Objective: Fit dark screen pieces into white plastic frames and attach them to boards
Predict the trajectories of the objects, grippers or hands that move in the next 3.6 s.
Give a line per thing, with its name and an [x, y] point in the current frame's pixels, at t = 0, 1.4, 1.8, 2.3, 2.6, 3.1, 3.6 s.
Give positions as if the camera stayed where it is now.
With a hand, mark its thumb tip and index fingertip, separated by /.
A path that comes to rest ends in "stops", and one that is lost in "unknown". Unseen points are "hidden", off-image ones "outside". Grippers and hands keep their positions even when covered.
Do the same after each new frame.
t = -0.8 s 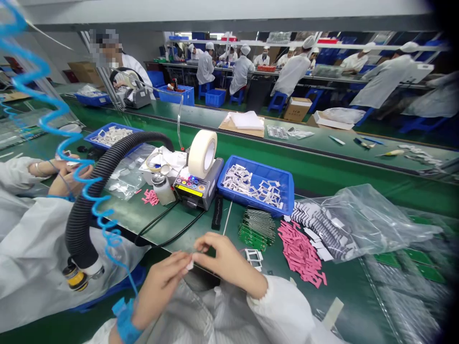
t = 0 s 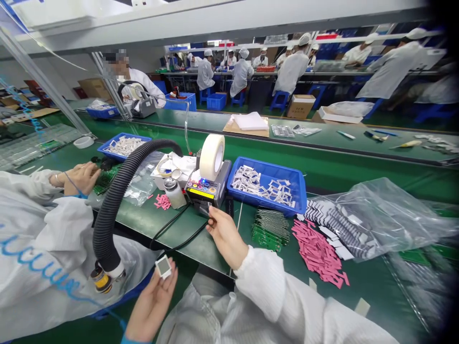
white frame with screen and white backing: [164, 267] [216, 237] [238, 273] [234, 267] [237, 265] [252, 279] hidden
green circuit board: hidden hidden hidden [268, 242] [266, 244] [274, 287] [252, 277]
left hand: [158, 270]/[162, 257] [220, 243]/[223, 236] [230, 272]/[238, 259] [233, 265]/[234, 254] [234, 262]/[236, 250] [248, 271]/[259, 270] [239, 271]/[253, 270]
right hand: [207, 206]/[209, 213] [220, 270]/[219, 238] [247, 275]/[240, 273] [279, 244]/[278, 245] [271, 247]/[275, 251] [274, 260]/[271, 265] [249, 249]/[248, 252]

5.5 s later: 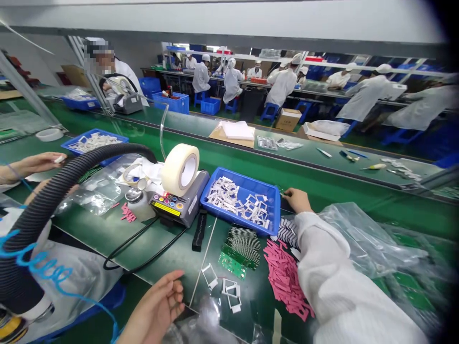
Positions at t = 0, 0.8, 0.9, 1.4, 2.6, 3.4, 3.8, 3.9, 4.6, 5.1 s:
green circuit board: [284, 194] [297, 212] [297, 212] [297, 212] hidden hidden hidden hidden hidden hidden
white plastic frame: [229, 288] [231, 275] [221, 286] [175, 328] [47, 317] outside outside outside [159, 302] outside
dark screen piece: hidden hidden hidden hidden [61, 315] [180, 343] [191, 339] [192, 338] [173, 281] hidden
left hand: [176, 279]/[182, 271] [195, 294]/[201, 292] [195, 298]/[203, 287] [171, 330]/[187, 326] [56, 314]/[63, 297] outside outside outside [155, 299]/[176, 289] [174, 343]/[194, 341]
right hand: [282, 184]/[285, 188] [233, 283]/[230, 288] [224, 295]/[219, 299] [176, 304]/[177, 312] [41, 335]/[46, 321] [196, 326]/[171, 317] [208, 316]/[204, 327] [209, 315]/[205, 326] [212, 307]/[209, 320] [192, 323]/[187, 306]

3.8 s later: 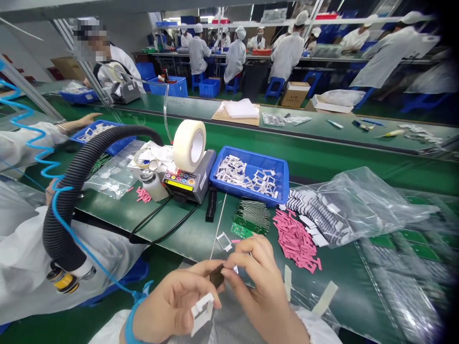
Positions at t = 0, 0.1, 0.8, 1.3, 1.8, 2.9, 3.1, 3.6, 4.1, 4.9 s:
white plastic frame: [202, 312] [204, 312] [186, 254] [210, 285] [202, 296] [218, 310] [218, 309] [218, 304] [178, 260] [187, 272]
dark screen piece: [217, 276] [218, 276] [195, 239] hidden hidden [225, 272] [224, 273] [222, 273] [197, 248] [224, 256]
left hand: [194, 315]/[222, 307] [196, 320]/[225, 308] [182, 251]/[198, 246] [204, 279]/[219, 280] [191, 288]/[216, 290] [213, 334]/[236, 305] [213, 329]/[234, 303] [212, 322]/[232, 298] [173, 252]/[192, 253] [183, 264]/[206, 261]
right hand: [230, 262]/[227, 269] [230, 261]/[227, 269] [230, 262]/[229, 272] [216, 269]/[210, 257] [228, 309]/[225, 261] [231, 259]/[234, 270] [230, 258]/[232, 269] [229, 257]/[230, 268] [228, 255]/[227, 265] [226, 259]/[227, 248]

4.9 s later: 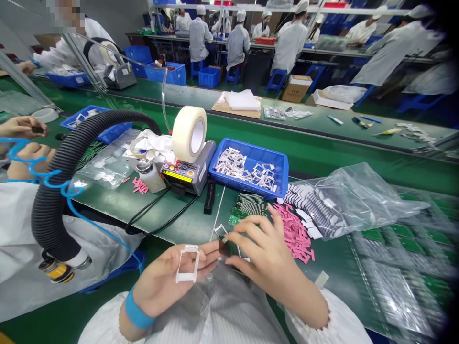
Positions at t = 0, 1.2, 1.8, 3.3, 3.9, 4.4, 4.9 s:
white plastic frame: [188, 264] [224, 256] [223, 259] [216, 252] [215, 275] [213, 272] [213, 277]
dark screen piece: [224, 247] [226, 257] [229, 263] [216, 252] [215, 275] [213, 272] [213, 277]
white backing piece: hidden hidden hidden [302, 212] [219, 244] [218, 243] [219, 250]
left hand: [183, 256]/[206, 253] [219, 253]/[233, 248] [217, 251]/[234, 248] [207, 247]/[220, 240] [204, 273]/[222, 259] [204, 269]/[220, 259] [205, 276]/[222, 268]
right hand: [225, 250]/[227, 240] [235, 270]/[230, 247] [235, 275]/[230, 250] [308, 213]/[299, 214] [224, 236]/[220, 225] [219, 243]/[209, 240] [220, 245]/[215, 247]

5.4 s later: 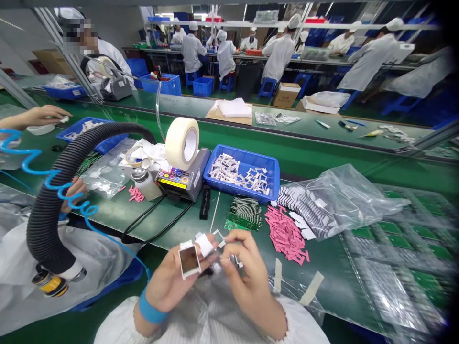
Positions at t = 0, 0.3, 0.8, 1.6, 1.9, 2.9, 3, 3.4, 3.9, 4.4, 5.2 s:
white plastic frame: [189, 260] [181, 256] [201, 270] [202, 243] [196, 242] [193, 247] [196, 247] [201, 242] [185, 257] [103, 273] [97, 274]
dark screen piece: [189, 260] [181, 256] [201, 269] hidden hidden hidden hidden hidden hidden [103, 273] [97, 274]
white backing piece: [204, 245] [195, 239] [213, 246] [202, 242] [196, 240] [193, 246] [196, 245] [201, 241] hidden hidden hidden
pink connector strip: [230, 238] [230, 238] hidden hidden hidden [199, 253] [201, 254] [208, 247] [186, 258] hidden hidden
left hand: [180, 252]/[200, 250] [170, 248]/[191, 244] [190, 266]/[211, 261] [198, 241]/[205, 239] [191, 238]/[200, 235] [189, 243]/[200, 238] [188, 242]/[199, 235] [195, 246]/[196, 225] [176, 265]/[192, 251] [103, 276]/[109, 262] [91, 279]/[96, 267]
right hand: [226, 252]/[222, 258] [219, 257]/[221, 263] [222, 239]/[215, 241] [209, 249]/[203, 244] [230, 234]/[229, 233] [204, 254]/[200, 250] [197, 259]/[201, 241] [206, 251]/[206, 245] [180, 268]/[190, 262] [177, 203]/[184, 179] [181, 203]/[182, 206]

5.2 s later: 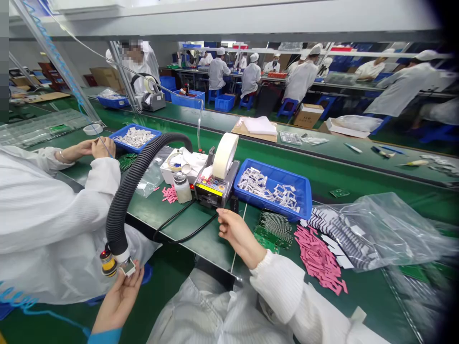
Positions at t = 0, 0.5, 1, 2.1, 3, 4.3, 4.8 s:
white plastic frame: [128, 267] [182, 254] [231, 240] [237, 246] [246, 275] [257, 291] hidden
dark screen piece: [128, 267] [182, 254] [231, 240] [237, 246] hidden hidden hidden
green circuit board: [267, 242] [267, 242] [267, 242] [267, 242] [267, 242] [255, 276] [254, 283]
left hand: [123, 270]/[127, 259] [180, 256]/[182, 244] [227, 239]/[232, 232] [235, 242]/[236, 233] [244, 272]/[248, 266] [256, 270]/[258, 271] [244, 263]/[250, 277]
right hand: [219, 209]/[217, 213] [213, 196]/[215, 204] [235, 250]/[236, 259] [244, 241]/[245, 252] [253, 274]/[247, 264] [278, 284]/[267, 272] [271, 280]/[262, 277]

